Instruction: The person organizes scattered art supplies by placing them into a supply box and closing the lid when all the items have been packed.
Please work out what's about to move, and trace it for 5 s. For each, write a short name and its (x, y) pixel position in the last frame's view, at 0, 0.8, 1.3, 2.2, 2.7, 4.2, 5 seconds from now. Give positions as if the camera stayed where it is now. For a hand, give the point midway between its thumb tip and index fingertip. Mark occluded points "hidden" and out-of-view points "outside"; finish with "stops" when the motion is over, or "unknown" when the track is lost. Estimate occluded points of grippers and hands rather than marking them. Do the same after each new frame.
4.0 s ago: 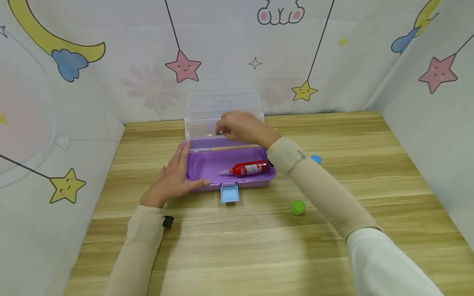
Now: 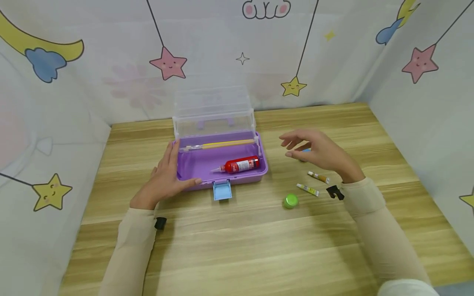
yellow-green paint tube: (308, 189) (308, 189) (303, 190) (302, 189) (300, 181) (236, 107) (235, 110)
right hand: (279, 147) (297, 180) (296, 186) (295, 189) (293, 181) (231, 109) (229, 110)

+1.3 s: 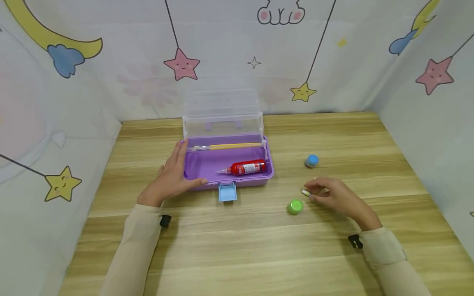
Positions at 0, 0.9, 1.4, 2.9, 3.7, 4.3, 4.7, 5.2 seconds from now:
yellow-green paint tube: (310, 196) (309, 195) (307, 186) (247, 110) (244, 112) stops
right hand: (302, 191) (301, 194) (300, 186) (241, 112) (239, 113) (262, 124) (291, 139) (310, 164)

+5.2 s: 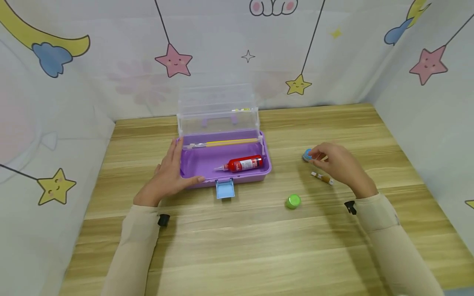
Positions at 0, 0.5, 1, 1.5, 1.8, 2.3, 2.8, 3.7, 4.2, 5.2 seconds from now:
orange-brown paint tube: (322, 178) (317, 176) (316, 175) (312, 171) (308, 161) (292, 142) (273, 122) (246, 107) (240, 101) (243, 108)
right hand: (305, 159) (308, 176) (308, 176) (304, 171) (300, 161) (284, 143) (263, 125) (237, 109) (228, 106) (241, 108)

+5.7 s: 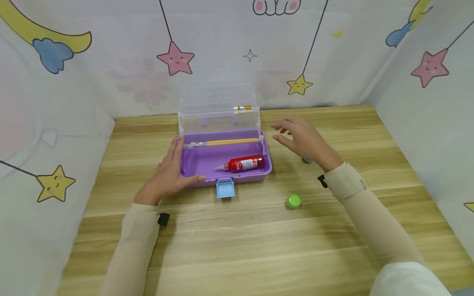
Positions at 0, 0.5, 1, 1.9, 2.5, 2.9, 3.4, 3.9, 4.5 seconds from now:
green-lidded paint pot: (293, 201) (293, 201) (294, 202) (292, 197) (290, 178) (287, 157) (276, 123) (262, 98) (247, 84)
right hand: (268, 134) (283, 198) (286, 203) (285, 198) (281, 180) (278, 158) (267, 124) (253, 99) (240, 85)

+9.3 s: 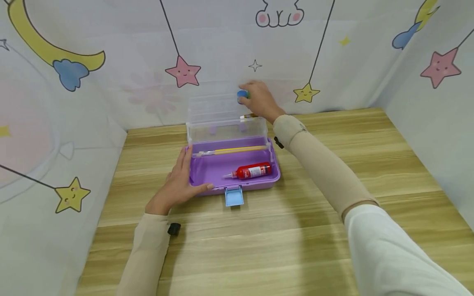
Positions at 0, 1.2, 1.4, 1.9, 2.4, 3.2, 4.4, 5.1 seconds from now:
blue-lidded paint pot: (242, 96) (251, 139) stops
left hand: (199, 165) (187, 128) (187, 125) (177, 112) (175, 134) (188, 143) (189, 145) (217, 168)
right hand: (235, 94) (262, 110) (263, 106) (270, 94) (268, 123) (239, 172) (223, 181) (237, 164)

